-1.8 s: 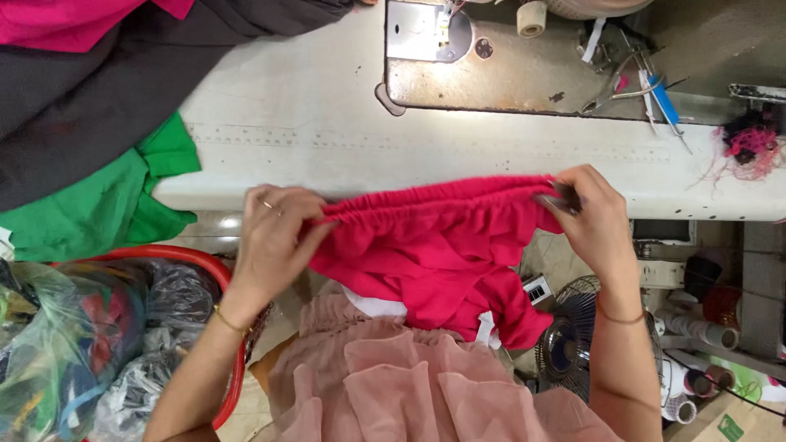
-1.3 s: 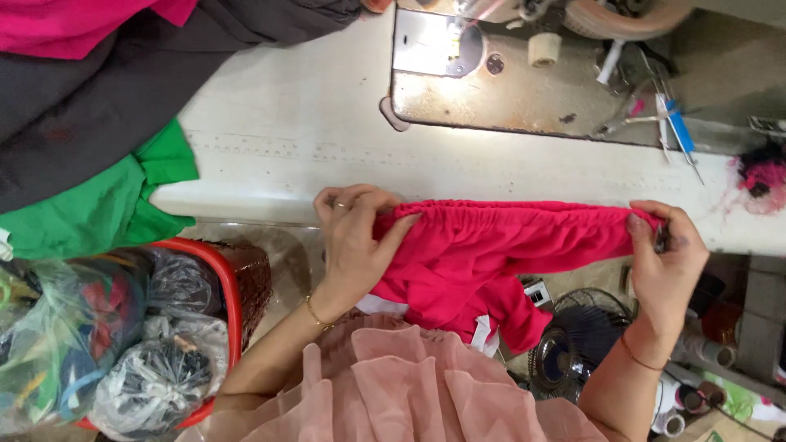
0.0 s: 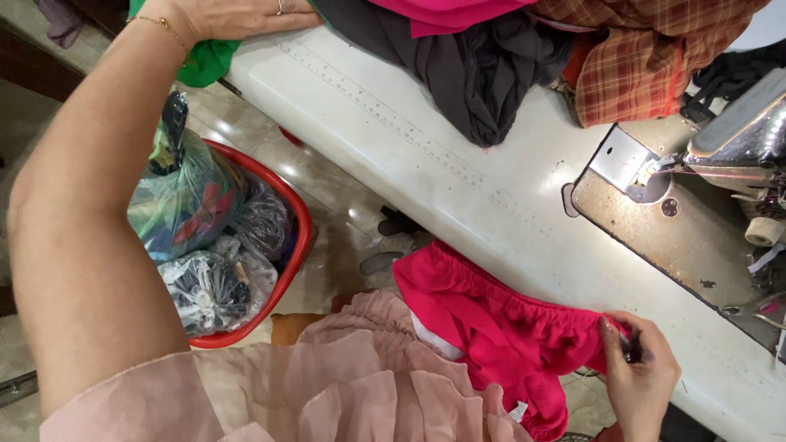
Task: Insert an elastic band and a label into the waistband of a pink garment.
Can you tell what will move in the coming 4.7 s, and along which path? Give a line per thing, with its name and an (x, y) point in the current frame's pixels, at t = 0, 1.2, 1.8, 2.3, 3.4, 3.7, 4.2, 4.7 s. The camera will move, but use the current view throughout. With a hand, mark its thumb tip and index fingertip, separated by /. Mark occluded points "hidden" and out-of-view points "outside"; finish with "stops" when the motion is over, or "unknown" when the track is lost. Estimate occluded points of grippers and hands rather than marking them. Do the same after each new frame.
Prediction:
pink garment with gathered waistband: (497, 325) (455, 305) (458, 290) (469, 300) (450, 294) (468, 294) (406, 200) (408, 200)
metal thread snips: (631, 345) (512, 324) (501, 321) (551, 306) (521, 302) (598, 286) (485, 190) (481, 194)
green cloth: (206, 59) hidden (224, 1) stops
dark grey cloth: (461, 68) (448, 79) (463, 66) (474, 82) stops
right hand: (607, 322)/(615, 320) (485, 324)/(484, 308) (473, 321)/(468, 304) (510, 302)/(507, 291) (471, 304)/(471, 294) (549, 287)/(549, 279) (471, 185)/(484, 167) (473, 197)/(486, 179)

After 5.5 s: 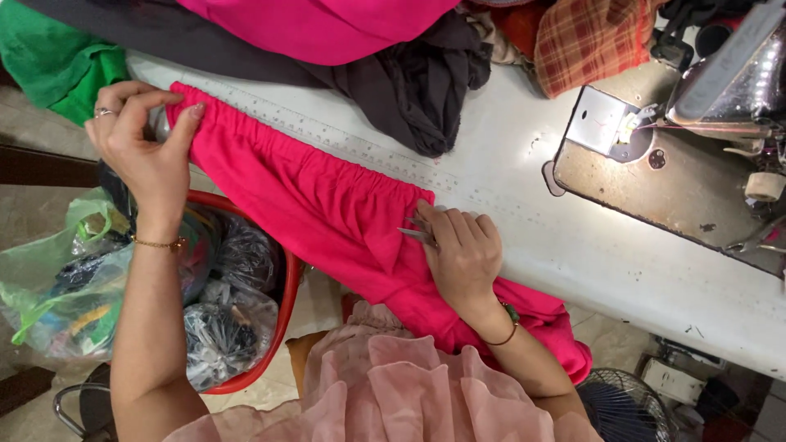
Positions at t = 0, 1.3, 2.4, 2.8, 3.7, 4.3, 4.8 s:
left hand: (198, 123)/(180, 112) (193, 121)/(174, 107) (194, 118)/(172, 108) (192, 120)/(167, 116) (198, 109)/(175, 120) (163, 108)/(157, 127) (175, 107)/(155, 120)

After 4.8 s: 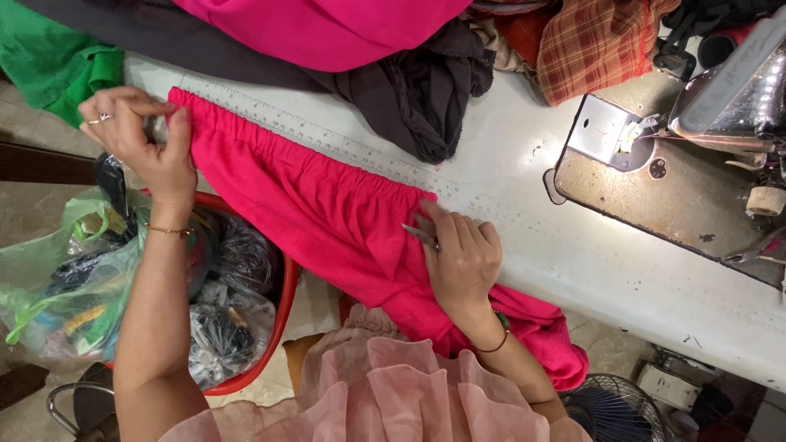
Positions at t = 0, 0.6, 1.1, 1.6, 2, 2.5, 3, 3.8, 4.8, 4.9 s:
pink garment with gathered waistband: (344, 221) (409, 252) (514, 307) (522, 312) (532, 315) (523, 310) (515, 313) (545, 320) (529, 315) (530, 315)
metal thread snips: (422, 231) (522, 249) (678, 322) (596, 318) (590, 320) (608, 358) (572, 296) (607, 334) (646, 335) (645, 335)
left hand: (182, 110)/(162, 123) (261, 157)/(258, 155) (445, 242)/(447, 244) (480, 270)/(500, 253) (484, 266)/(501, 264) (462, 282)/(462, 268) (518, 258)/(505, 259) (522, 313)/(533, 282) (488, 227)/(472, 246) (489, 229)/(473, 247)
right hand: (422, 222)/(432, 201) (503, 251)/(511, 237) (649, 319)/(644, 322) (596, 309)/(605, 292) (576, 319)/(591, 306) (578, 350)/(582, 336) (562, 297)/(578, 272) (599, 321)/(611, 308) (625, 315)/(625, 312) (621, 313)/(622, 311)

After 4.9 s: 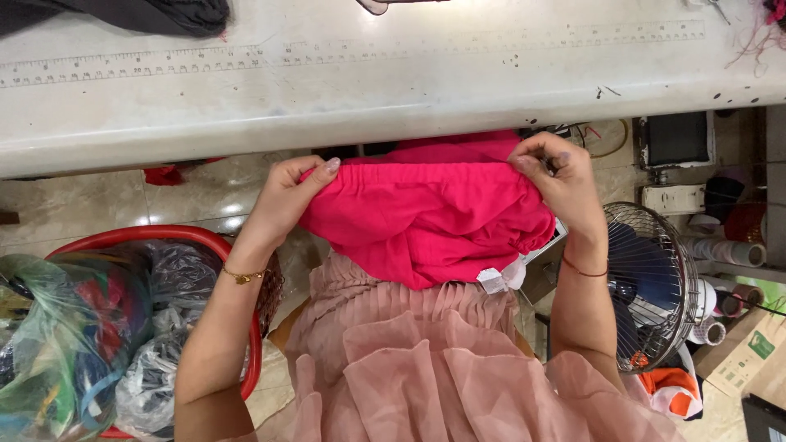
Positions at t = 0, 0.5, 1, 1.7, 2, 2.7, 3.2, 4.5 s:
pink garment with gathered waistband: (430, 215) (446, 225) (423, 209) (420, 206) (418, 207) (429, 223) (420, 210) (428, 227)
metal thread snips: (548, 163) (517, 166) (555, 156) (552, 143) (540, 144) (489, 166) (554, 139) (464, 187)
left hand: (333, 163)/(334, 188) (458, 185)/(452, 152) (302, 156)/(301, 175) (285, 153)/(288, 172) (296, 166)/(297, 184) (397, 179)/(389, 197) (309, 168)/(305, 192) (420, 186)/(394, 185)
right hand: (517, 157)/(516, 154) (489, 163)/(488, 160) (522, 157)/(524, 150) (523, 131)/(519, 130) (509, 134)/(506, 131) (464, 170)/(459, 154) (520, 133)/(525, 124) (431, 182)/(432, 167)

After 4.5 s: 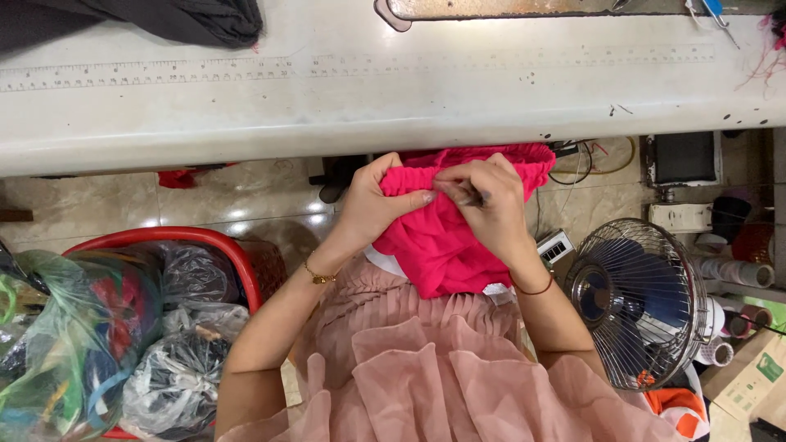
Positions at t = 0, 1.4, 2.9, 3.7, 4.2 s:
metal thread snips: (473, 194) (529, 175) (466, 207) (444, 227) (448, 219)
left hand: (429, 193)/(403, 191) (394, 175)/(378, 181) (398, 188)/(398, 192) (410, 200)/(414, 190) (413, 190)/(415, 175)
right hand: (440, 189)/(442, 174) (492, 180)/(504, 164) (432, 204)/(434, 182) (430, 200)/(433, 195) (428, 198)/(432, 190)

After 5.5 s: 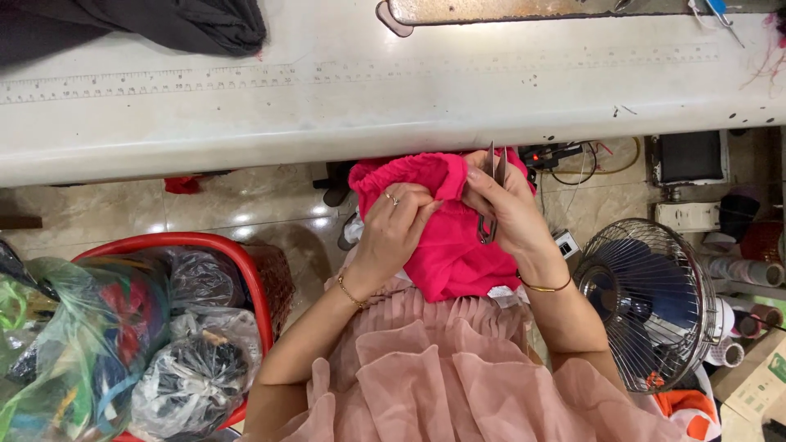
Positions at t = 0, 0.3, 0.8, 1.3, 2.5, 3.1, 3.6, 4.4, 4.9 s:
pink garment with gathered waistband: (445, 236) (447, 236) (447, 236) (450, 237) (450, 238) (444, 237) (459, 236) (468, 236) (466, 238)
metal thread snips: (493, 190) (492, 191) (492, 189) (500, 193) (489, 198) (490, 210) (510, 201) (530, 187) (522, 185)
white elastic band: hidden hidden hidden hidden (451, 186) (453, 199) (478, 178) (506, 161) (487, 160)
left hand: (436, 203)/(426, 202) (436, 203)/(427, 200) (425, 193)/(426, 185) (446, 197)/(430, 186) (439, 193)/(434, 174) (423, 191)/(416, 181) (460, 215)/(441, 191) (465, 199)/(455, 201) (456, 196)/(449, 194)
right hand: (473, 169)/(464, 173) (474, 169)/(465, 174) (461, 189)/(463, 188) (463, 184)/(467, 183) (456, 189)/(456, 187) (466, 200)/(463, 201) (483, 186)/(484, 182) (517, 160)/(515, 162) (495, 169)/(497, 163)

